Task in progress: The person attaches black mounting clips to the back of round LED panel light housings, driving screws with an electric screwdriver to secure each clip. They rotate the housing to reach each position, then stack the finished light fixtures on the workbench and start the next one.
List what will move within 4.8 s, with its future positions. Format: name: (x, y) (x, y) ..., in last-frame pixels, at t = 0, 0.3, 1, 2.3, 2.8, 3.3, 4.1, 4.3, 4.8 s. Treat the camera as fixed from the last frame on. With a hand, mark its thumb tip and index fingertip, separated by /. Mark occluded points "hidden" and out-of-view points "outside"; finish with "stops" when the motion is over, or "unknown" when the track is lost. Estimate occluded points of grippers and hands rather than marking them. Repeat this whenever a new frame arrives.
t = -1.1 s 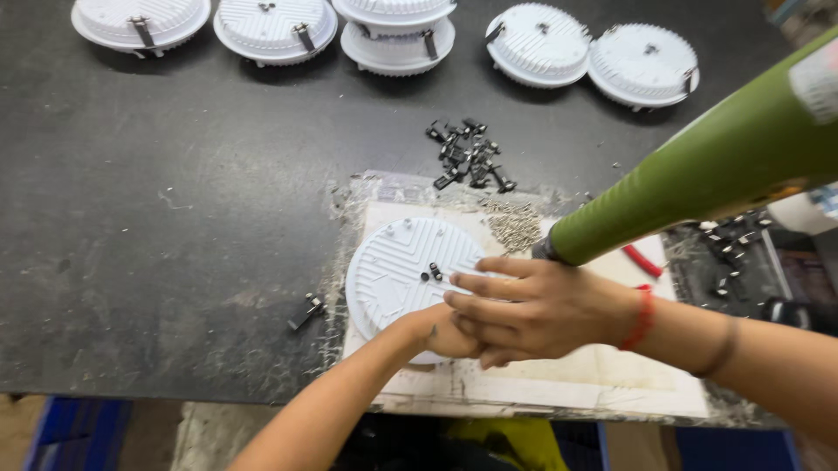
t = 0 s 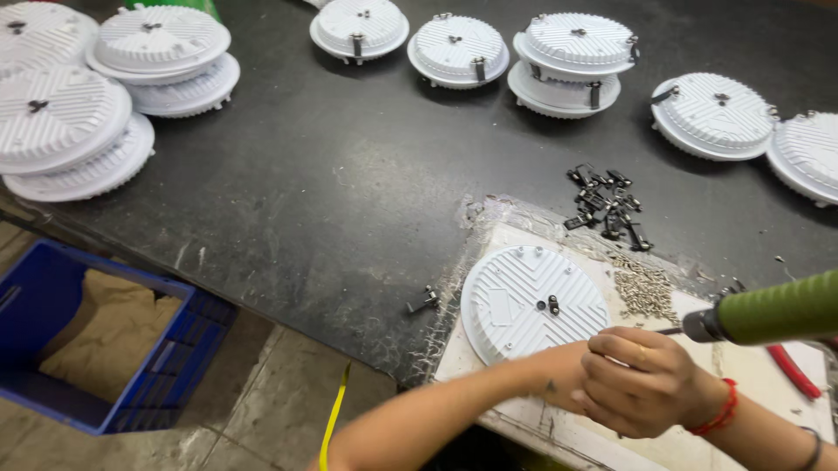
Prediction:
round white LED light housing: (534, 307) (548, 308) (548, 311) (534, 329) (533, 326) (539, 321) stops
black mounting clip: hidden hidden hidden (563, 373) (553, 368) (544, 387) (541, 382) (541, 381) (577, 377)
left hand: (632, 413)/(649, 403) (608, 397)/(596, 377) (551, 385)/(556, 323) (544, 414)/(539, 369) (553, 407)/(541, 365) (564, 394)/(562, 386) (565, 391)/(561, 378) (559, 392)/(553, 381) (558, 392)/(565, 374)
right hand: (573, 381)/(592, 371) (541, 360)/(583, 363) (562, 353)/(572, 346) (558, 387)/(587, 392) (557, 380)/(584, 387) (552, 417)/(543, 347) (558, 400)/(557, 344) (558, 404)/(557, 370) (558, 438)/(536, 359)

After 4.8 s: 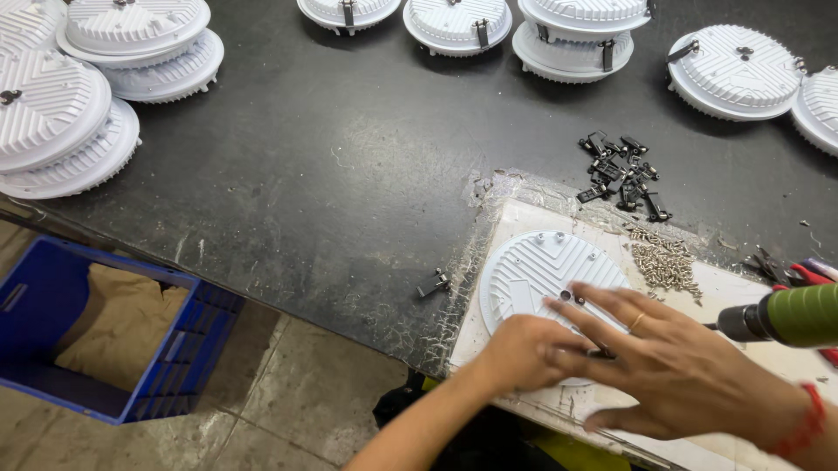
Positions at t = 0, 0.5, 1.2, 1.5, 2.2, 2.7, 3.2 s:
black mounting clip: (597, 353) (553, 357) hidden hidden hidden hidden hidden
left hand: (577, 369)/(585, 350) (564, 371)/(566, 356) (567, 380)/(573, 367) (557, 373)/(564, 348) (586, 362)/(588, 346) (553, 377)/(558, 365) (547, 386)/(562, 370)
right hand: (585, 417)/(559, 339) (523, 394)/(537, 316) (565, 364)/(551, 302) (539, 464)/(501, 389) (559, 413)/(510, 367) (562, 436)/(528, 371) (553, 390)/(552, 357)

